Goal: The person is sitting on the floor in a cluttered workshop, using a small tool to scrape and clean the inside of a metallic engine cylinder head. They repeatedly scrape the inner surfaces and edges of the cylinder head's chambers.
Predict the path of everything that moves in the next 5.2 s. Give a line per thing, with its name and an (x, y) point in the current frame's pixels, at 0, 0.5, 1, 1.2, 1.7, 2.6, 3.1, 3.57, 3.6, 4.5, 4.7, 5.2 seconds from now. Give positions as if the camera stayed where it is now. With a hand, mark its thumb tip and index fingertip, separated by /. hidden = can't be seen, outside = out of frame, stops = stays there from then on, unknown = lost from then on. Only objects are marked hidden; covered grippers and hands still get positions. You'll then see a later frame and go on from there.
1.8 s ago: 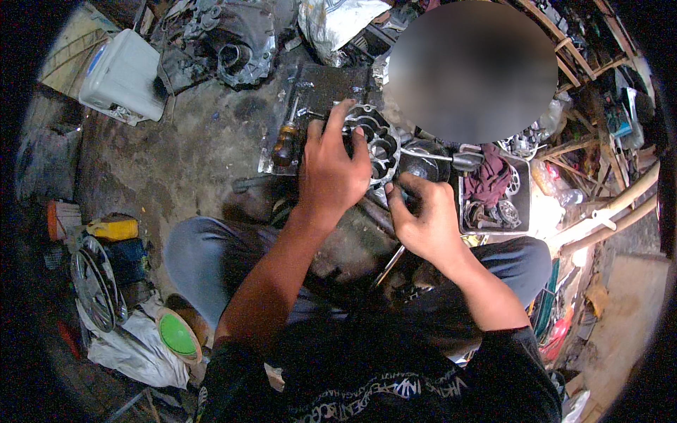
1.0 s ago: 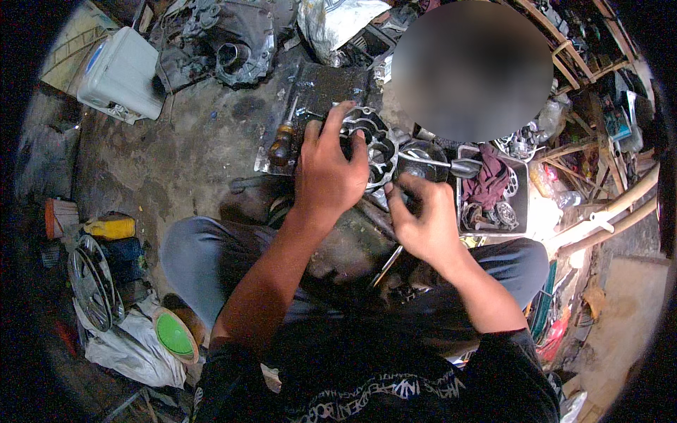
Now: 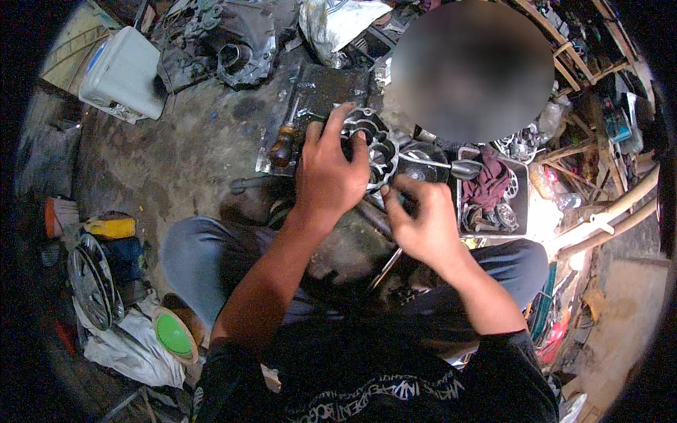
small scraper blade: (385, 187) (402, 167) (405, 163) (397, 174) (397, 169) (387, 183) (383, 187) (382, 191) (383, 190) (397, 180) (400, 176) (397, 180)
right hand: (390, 190)/(392, 187) (403, 176)/(404, 171) (409, 168)/(418, 156) (406, 180)/(413, 156) (401, 181)/(408, 171) (398, 186)/(405, 185) (395, 191)/(402, 191) (393, 195)/(401, 196) (394, 195)/(402, 196) (404, 190)/(413, 193) (404, 190)/(413, 193) (405, 185)/(411, 186)

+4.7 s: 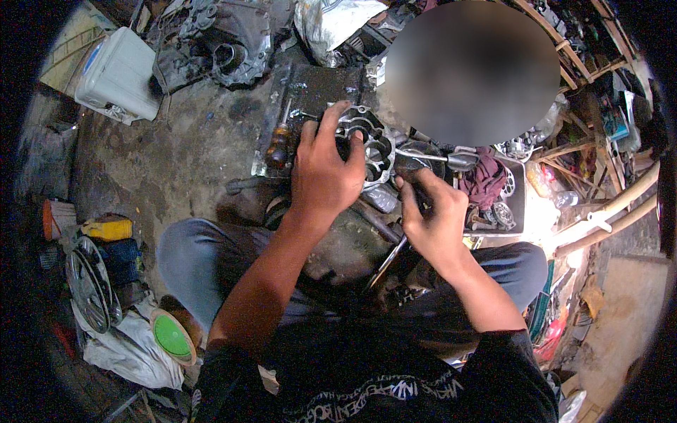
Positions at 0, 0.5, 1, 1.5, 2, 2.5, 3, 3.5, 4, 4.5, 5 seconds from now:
right hand: (400, 190)/(409, 193) (401, 185)/(406, 186) (413, 166)/(420, 162) (399, 186)/(406, 182) (396, 190)/(401, 183) (396, 194)/(401, 187) (395, 199)/(404, 195) (394, 196)/(403, 193) (401, 182)/(408, 182) (401, 173)/(405, 170) (394, 189)/(400, 185)

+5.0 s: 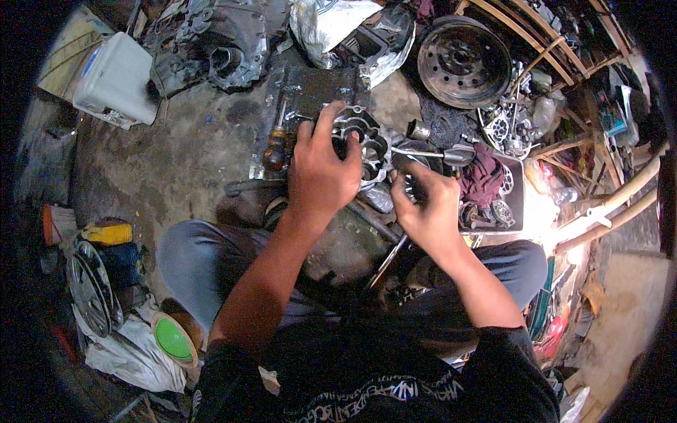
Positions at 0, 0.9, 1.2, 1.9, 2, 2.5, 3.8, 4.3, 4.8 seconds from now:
small scraper blade: (390, 170) (402, 172) (398, 171) (399, 177) (400, 175) (402, 172) (412, 157) (411, 158) (402, 176)
left hand: (353, 136)/(341, 101) (357, 135)/(338, 101) (367, 156)/(340, 99) (362, 198)/(370, 109) (364, 198)/(376, 116) (369, 193)/(381, 117) (372, 186)/(379, 111) stops
right hand: (392, 187)/(397, 183) (407, 178)/(413, 172) (403, 180)/(412, 161) (411, 182)/(419, 167) (411, 178)/(419, 168) (410, 176)/(419, 171) (420, 162)/(428, 160) (416, 159)/(420, 152) (409, 177)/(416, 174)

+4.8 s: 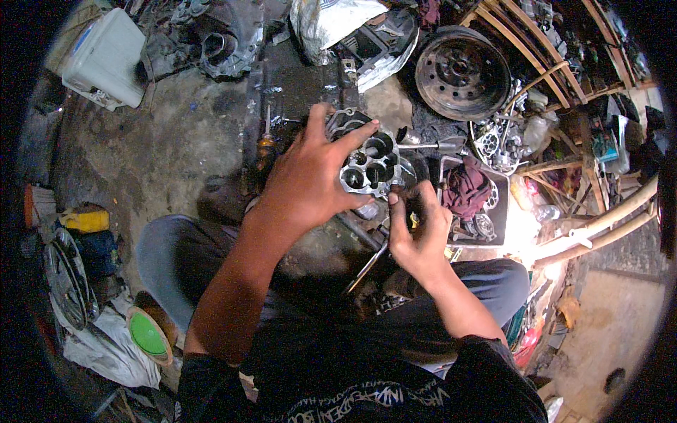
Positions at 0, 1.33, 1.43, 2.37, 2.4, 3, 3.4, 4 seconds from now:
small scraper blade: (391, 191) (395, 185) (390, 189) (387, 186) (388, 186) (406, 167) (402, 171) (414, 155)
left hand: (359, 201)/(373, 122) (360, 199)/(373, 123) (359, 198)/(371, 123) (357, 200)/(370, 121) (357, 199)/(370, 120) (374, 198)/(364, 128) (371, 199)/(366, 130) (364, 205)/(366, 134)
right hand: (399, 193)/(406, 190) (400, 189)/(407, 189) (395, 194)/(402, 194) (401, 186)/(407, 184) (402, 184)/(408, 182) (412, 175)/(416, 169) (407, 178)/(409, 169) (417, 159)/(427, 159)

